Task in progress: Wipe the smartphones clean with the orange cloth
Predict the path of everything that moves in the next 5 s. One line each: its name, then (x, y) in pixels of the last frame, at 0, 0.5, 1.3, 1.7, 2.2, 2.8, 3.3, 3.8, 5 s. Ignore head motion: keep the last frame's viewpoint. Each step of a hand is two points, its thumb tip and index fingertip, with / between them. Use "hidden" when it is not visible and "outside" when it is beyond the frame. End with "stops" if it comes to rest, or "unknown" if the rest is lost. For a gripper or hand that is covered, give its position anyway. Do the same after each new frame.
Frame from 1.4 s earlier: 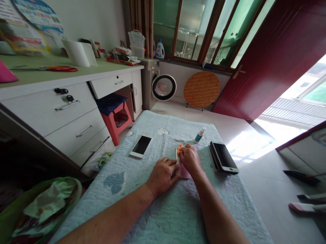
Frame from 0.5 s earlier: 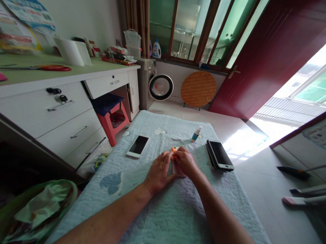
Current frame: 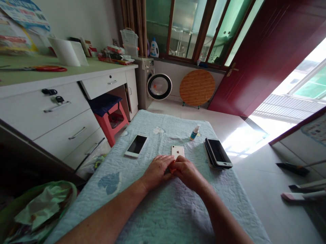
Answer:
orange cloth: (176, 156) (181, 162) (179, 169) (181, 171) (175, 171) (178, 172) (175, 171) (179, 169) (178, 171)
left hand: (178, 175)/(177, 160) (176, 175)/(177, 161) (173, 170)/(177, 162) stops
right hand: (174, 170)/(172, 174) (185, 167)/(182, 170) (183, 174)/(180, 178) (182, 174)/(182, 176) (177, 174)/(177, 174) (178, 173)/(179, 174) (176, 172)/(176, 173) (182, 174)/(182, 174) (180, 173)/(180, 174)

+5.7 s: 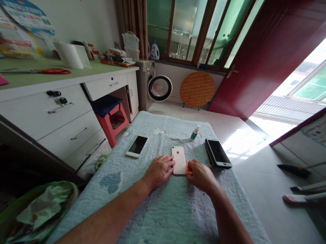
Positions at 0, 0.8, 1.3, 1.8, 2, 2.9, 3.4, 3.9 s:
orange cloth: (187, 169) (191, 160) (201, 165) stops
white iPhone with pale gold back: (179, 160) (179, 160) (178, 161) (178, 161) (179, 161) (176, 156) (171, 160) (172, 161)
left hand: (174, 170)/(177, 164) (176, 178)/(176, 163) (175, 174)/(176, 163) (175, 175)/(176, 163) (175, 174)/(176, 163) (176, 174)/(177, 158) (170, 159)/(167, 146) (171, 163)/(169, 150)
right hand: (190, 172)/(190, 173) (191, 162)/(190, 159) (187, 165)/(182, 163) (185, 166)/(183, 160) (185, 165)/(183, 159) (180, 165)/(176, 154) (172, 170)/(170, 159) (171, 172)/(172, 159)

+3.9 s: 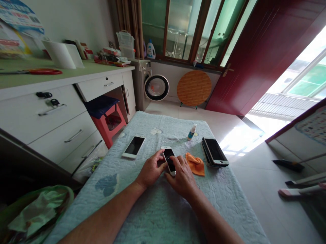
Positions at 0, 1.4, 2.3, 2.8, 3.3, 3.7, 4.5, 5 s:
white iPhone with pale gold back: (170, 161) (173, 159) (172, 162) (176, 160) (213, 147) stops
right hand: (168, 172)/(169, 159) (173, 167)/(176, 156) (176, 173)/(176, 155) (181, 172)/(180, 150) (211, 153)/(218, 141) (211, 152)/(220, 142) (209, 154)/(222, 144) (209, 154)/(222, 145)

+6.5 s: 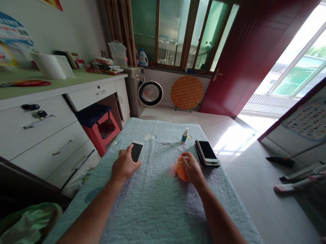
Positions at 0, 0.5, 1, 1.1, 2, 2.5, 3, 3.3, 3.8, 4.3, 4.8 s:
orange cloth: (181, 168) (178, 165) (181, 158) (180, 157) (165, 167) (168, 160) (167, 154) (164, 154) (173, 153) (163, 153) (173, 153)
white smartphone with black screen: (135, 152) (157, 163) (164, 169) (165, 170) (168, 167) (169, 171) (168, 170) (168, 172) (170, 169) (168, 170) (170, 170)
left hand: (138, 158)/(132, 146) (157, 172)/(156, 155) (166, 186)/(165, 157) (167, 187)/(165, 157) (171, 182)/(167, 176) (168, 184)/(168, 172) (167, 184)/(168, 175) (169, 183)/(168, 176) (170, 183)/(168, 175) (167, 183)/(167, 178) (170, 183)/(169, 176)
right hand: (182, 157)/(181, 157) (180, 164)/(178, 158) (182, 157)/(183, 150) (181, 158)/(182, 149) (167, 176)/(166, 181) (172, 163)/(168, 163) (167, 159)/(164, 158) (164, 162)/(160, 161) (172, 159)/(169, 159) (163, 162)/(160, 157) (171, 159)/(169, 161)

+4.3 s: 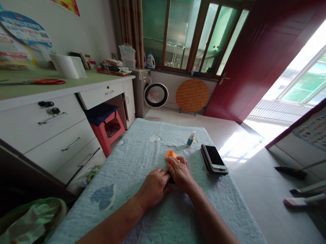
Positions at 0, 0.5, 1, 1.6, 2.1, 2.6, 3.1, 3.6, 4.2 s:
orange cloth: (171, 156) (180, 157) (174, 156) (170, 160) (180, 158) (182, 161) (180, 166) (180, 159) (175, 158)
right hand: (169, 165)/(165, 160) (177, 163)/(175, 164) (172, 164)/(169, 165) (169, 168)/(165, 169) (180, 163)/(177, 167) (181, 166)/(178, 170) (183, 169)/(179, 172) (180, 162)/(177, 167) (174, 166)/(171, 168)

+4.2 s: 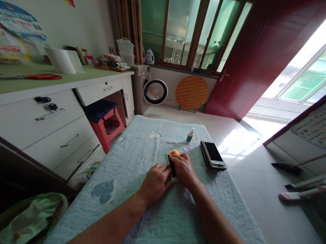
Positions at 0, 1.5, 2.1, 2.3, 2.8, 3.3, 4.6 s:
orange cloth: (174, 154) (178, 154) (170, 153) (170, 155) (169, 159) (169, 158) hidden
right hand: (173, 162)/(170, 164) (176, 159)/(173, 160) (171, 164)/(166, 159) (171, 166)/(166, 163) (171, 168)/(167, 171) (168, 165)/(167, 170) unknown

